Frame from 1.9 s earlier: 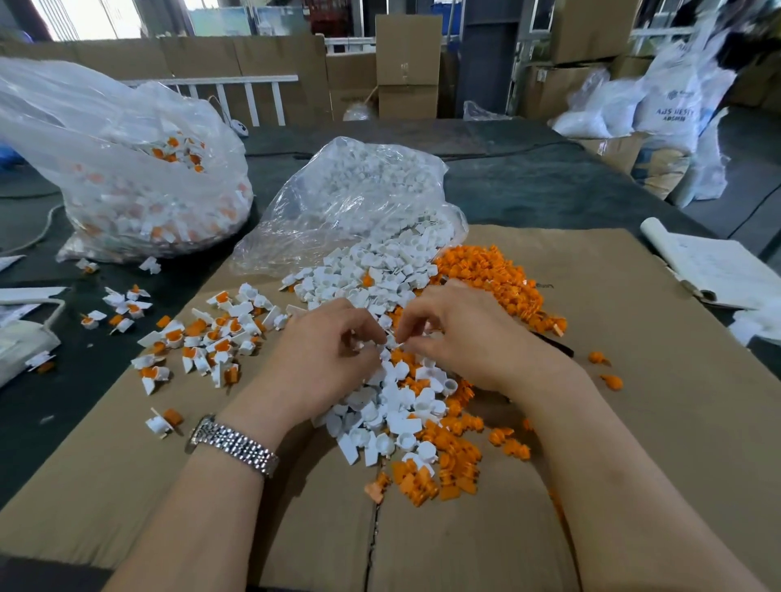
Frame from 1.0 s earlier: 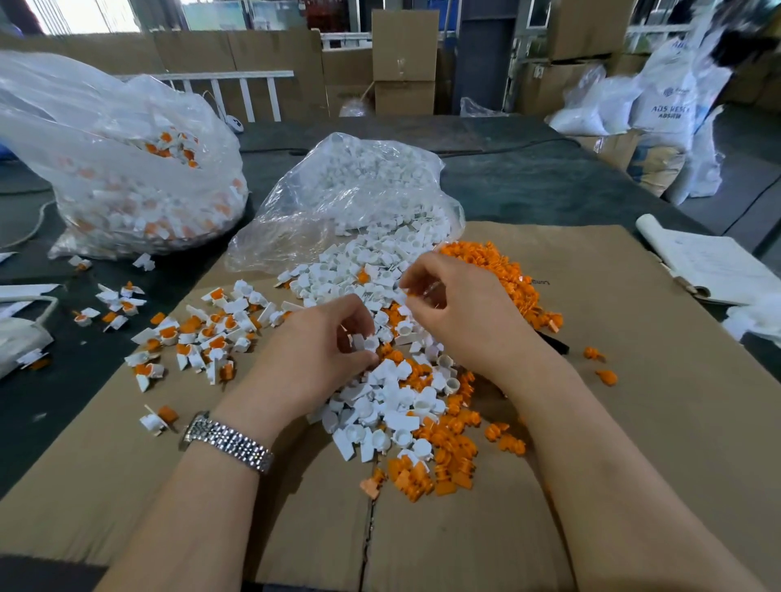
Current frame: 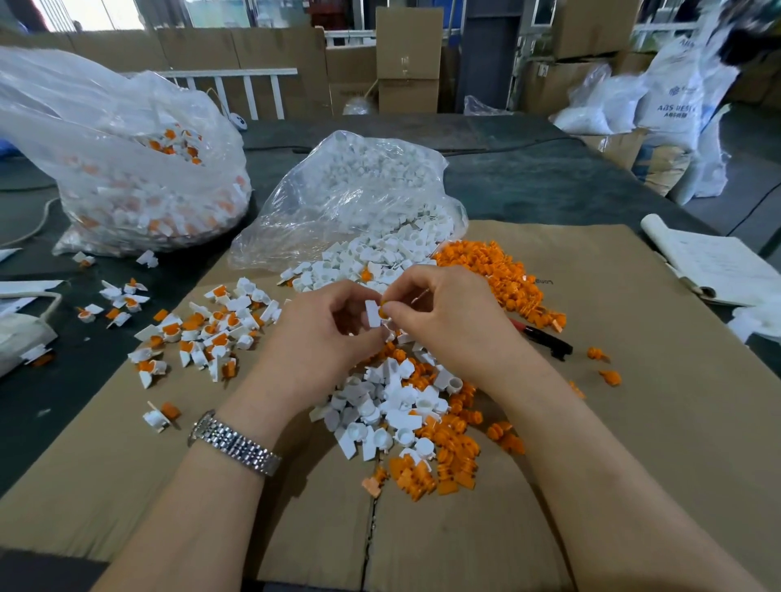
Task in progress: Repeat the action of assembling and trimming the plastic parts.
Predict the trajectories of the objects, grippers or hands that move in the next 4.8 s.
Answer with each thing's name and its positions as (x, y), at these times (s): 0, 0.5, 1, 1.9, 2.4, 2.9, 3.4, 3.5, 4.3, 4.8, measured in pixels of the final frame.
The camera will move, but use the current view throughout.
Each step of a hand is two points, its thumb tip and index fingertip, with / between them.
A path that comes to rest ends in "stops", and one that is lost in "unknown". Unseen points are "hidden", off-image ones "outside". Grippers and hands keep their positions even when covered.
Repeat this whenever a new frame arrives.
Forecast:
pliers with red and black handles: (527, 331) (527, 331) (527, 331) (527, 331) (460, 298) (426, 311) (403, 307) (402, 308) (465, 286) (456, 296)
white plastic part: (372, 314) (373, 306) (366, 298) (361, 288) (358, 286) (351, 274) (349, 277) (347, 279) (297, 314) (271, 333)
orange plastic part: (383, 311) (383, 300) (376, 290) (371, 288) (369, 285) (360, 273) (358, 275) (357, 277) (301, 310) (271, 329)
left hand: (388, 327)/(383, 303) (371, 314)/(379, 288) (370, 302)/(375, 279) (365, 298)/(362, 295) (368, 293)/(369, 293) (357, 280)/(356, 281) (355, 287)/(352, 292) (355, 289)/(352, 294) (335, 331)/(349, 315) (368, 342)/(375, 332)
right hand: (386, 304)/(382, 303) (389, 296)/(382, 289) (380, 298)/(371, 283) (388, 293)/(392, 262) (446, 314)/(475, 319) (407, 317)/(417, 348) (379, 315)/(405, 337) (379, 316)/(406, 339) (448, 300)/(481, 299) (427, 312)/(459, 280)

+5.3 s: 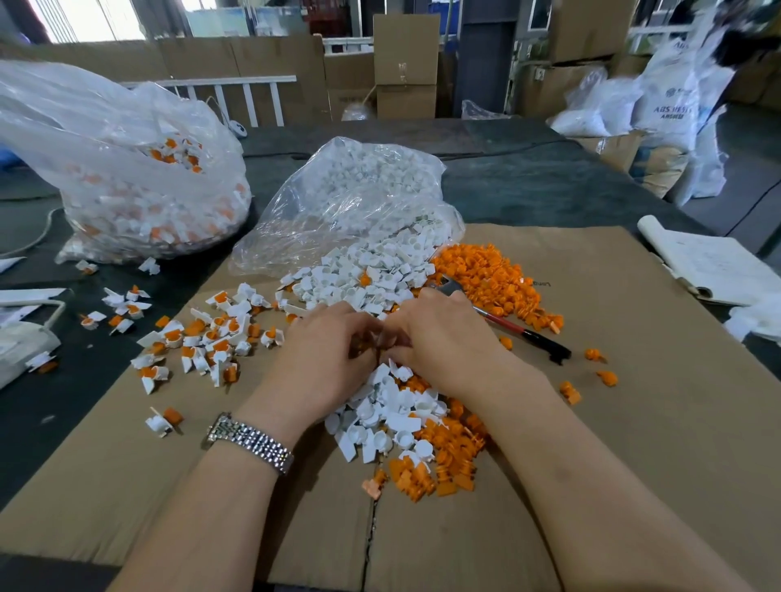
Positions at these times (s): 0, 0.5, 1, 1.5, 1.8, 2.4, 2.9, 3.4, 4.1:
white plastic part: hidden (386, 345) (372, 313) (384, 303) (373, 301) (376, 295) (365, 286) stops
orange plastic part: hidden (400, 324) (397, 311) (394, 301) (382, 295) (384, 286) (380, 281) (383, 288) (378, 298)
left hand: (375, 342)/(384, 325) (403, 346)/(390, 332) (377, 312)/(377, 302) (379, 298)/(386, 299) (365, 295)/(377, 291) (370, 296)/(374, 276) (362, 296)/(376, 279) (366, 294)/(373, 275) (374, 301)/(369, 293)
right hand: (379, 343)/(379, 338) (399, 328)/(392, 309) (401, 304)/(407, 305) (396, 291)/(400, 293) (390, 288)/(390, 287) (389, 285)/(385, 280) (385, 290)/(378, 269) (385, 304)/(377, 276) (380, 306)/(374, 285)

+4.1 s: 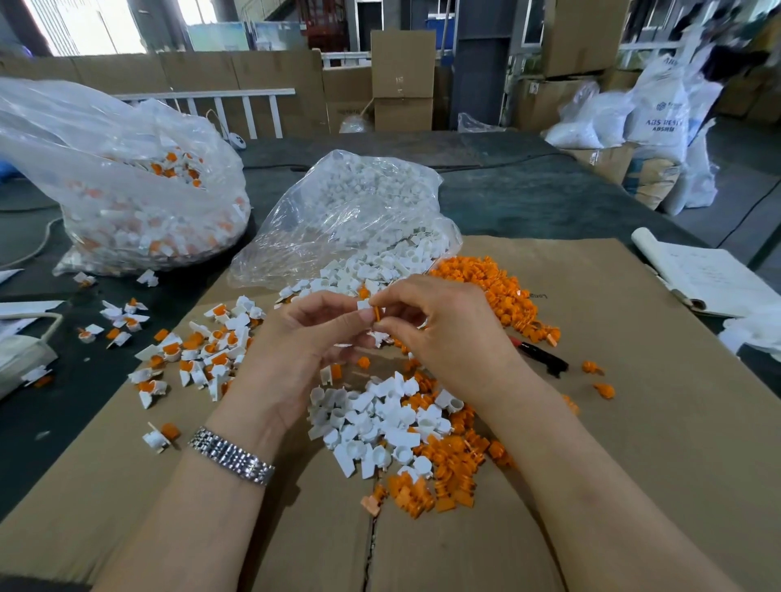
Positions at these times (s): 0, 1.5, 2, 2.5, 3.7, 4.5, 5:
pliers with red and black handles: (532, 352) (406, 332) (394, 322) (443, 303) (536, 360) stops
white plastic part: (365, 306) (347, 288) (351, 293) hidden hidden hidden hidden
orange plastic part: (377, 312) (357, 289) (360, 291) hidden hidden hidden hidden
white plastic part: hidden hidden hidden hidden (316, 322) (363, 303) (364, 298)
left hand: (373, 316)/(368, 307) (354, 296)/(345, 292) (351, 295)/(353, 299) (268, 295)/(268, 276) (343, 314)/(350, 310) (357, 308)/(360, 300) (372, 312)/(360, 290)
right hand: (378, 320)/(372, 299) (383, 330)/(411, 361) (376, 326)/(411, 354) (427, 313)/(461, 317) (378, 316)/(374, 314) (382, 292)/(378, 290) (379, 296)/(375, 296)

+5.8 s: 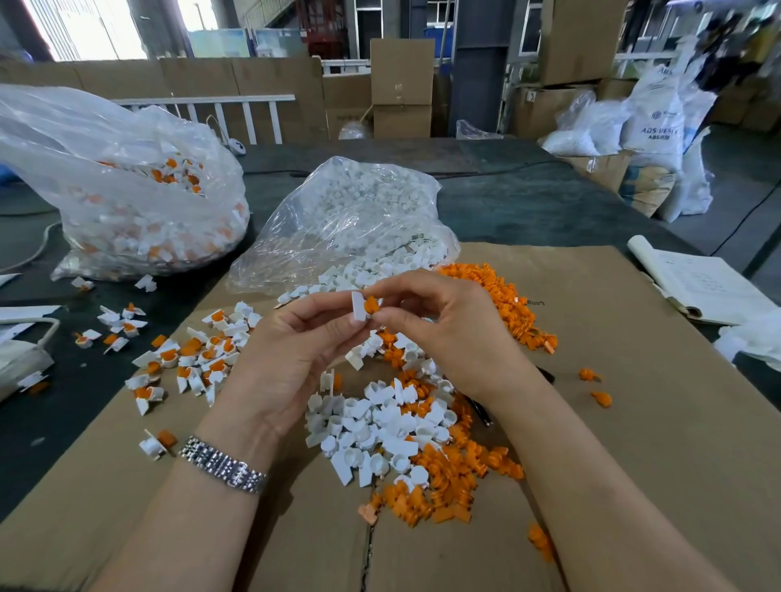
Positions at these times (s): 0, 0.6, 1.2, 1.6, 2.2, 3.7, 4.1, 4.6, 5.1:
pliers with red and black handles: (543, 375) (543, 375) (543, 375) (543, 375) (447, 350) (400, 331) (420, 314) (413, 349) (413, 372)
white plastic part: (359, 306) (357, 307) (353, 310) (355, 309) (353, 318) (340, 303) (306, 296) hidden hidden
orange plastic part: (371, 304) (370, 305) (366, 310) (367, 313) (361, 315) (349, 302) (316, 296) hidden hidden
left hand: (359, 323)/(364, 299) (354, 321)/(363, 302) (352, 312)/(360, 304) (359, 317)/(362, 305) (358, 320)/(350, 313) (343, 308)/(343, 310) (303, 298)/(308, 301) (321, 341)/(318, 327) (308, 318)/(315, 309)
right hand: (379, 311)/(366, 291) (378, 314)/(369, 295) (375, 315)/(365, 297) (376, 317)/(366, 298) (430, 340)/(469, 338) (373, 338)/(401, 359) (399, 325)/(434, 347) (387, 362)/(424, 333) (460, 316)/(452, 306)

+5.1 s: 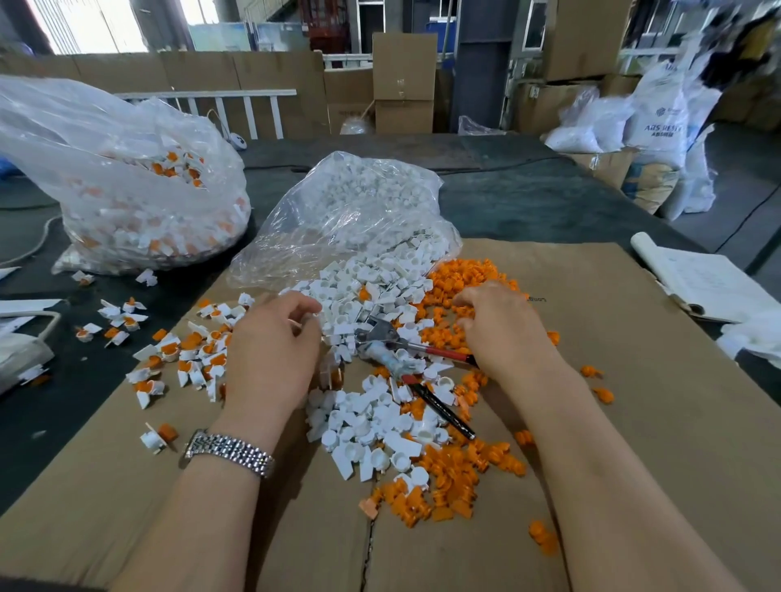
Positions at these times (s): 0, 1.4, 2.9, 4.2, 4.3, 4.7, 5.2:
pliers with red and black handles: (412, 364) (412, 364) (412, 364) (404, 355) (404, 348) (423, 316) (416, 329)
white plastic part: (295, 323) (373, 310) (370, 308) (357, 307) (353, 301) (349, 292) (350, 295)
orange plastic part: hidden (416, 281) (382, 303) (363, 301) (361, 298) stops
left hand: (310, 312)/(317, 303) (361, 308)/(376, 300) (371, 311)/(387, 301) (362, 304)/(359, 309) (358, 302)/(357, 307) stops
right hand: (462, 311)/(455, 301) (421, 283)/(413, 278) (388, 315)/(380, 286) (388, 374)/(421, 354) (394, 362)/(422, 352) (414, 335)/(407, 340) (384, 334)/(410, 363)

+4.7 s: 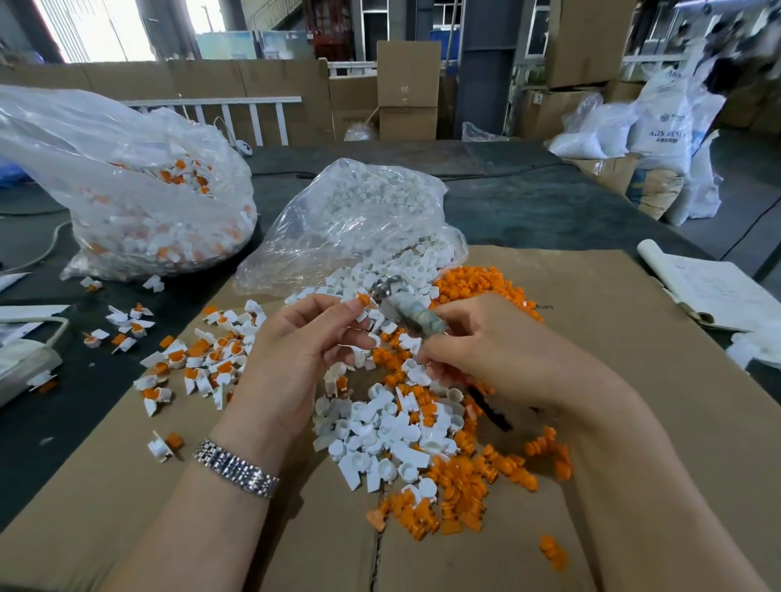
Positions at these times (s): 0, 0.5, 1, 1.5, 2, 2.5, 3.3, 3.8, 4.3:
pliers with red and black handles: (430, 327) (423, 341) (416, 340) (441, 318) (434, 346) (548, 372) stops
white plastic part: hidden hidden hidden hidden hidden (337, 337) (365, 324) (372, 319) (376, 321)
left hand: (361, 307)/(361, 312) (362, 307)/(363, 313) (358, 307)/(358, 313) (288, 300)/(280, 297) (372, 351)/(351, 351) (356, 328)/(358, 321) (358, 326)/(367, 312) (369, 326)/(379, 310) (370, 328)/(382, 309)
right hand: (420, 344)/(413, 350) (390, 345)/(417, 374) (384, 344)/(414, 370) (412, 321)/(450, 343) (408, 353)/(450, 335) (381, 346)/(391, 326) (386, 330)/(377, 312) (392, 316)/(390, 311) (392, 314)/(388, 299)

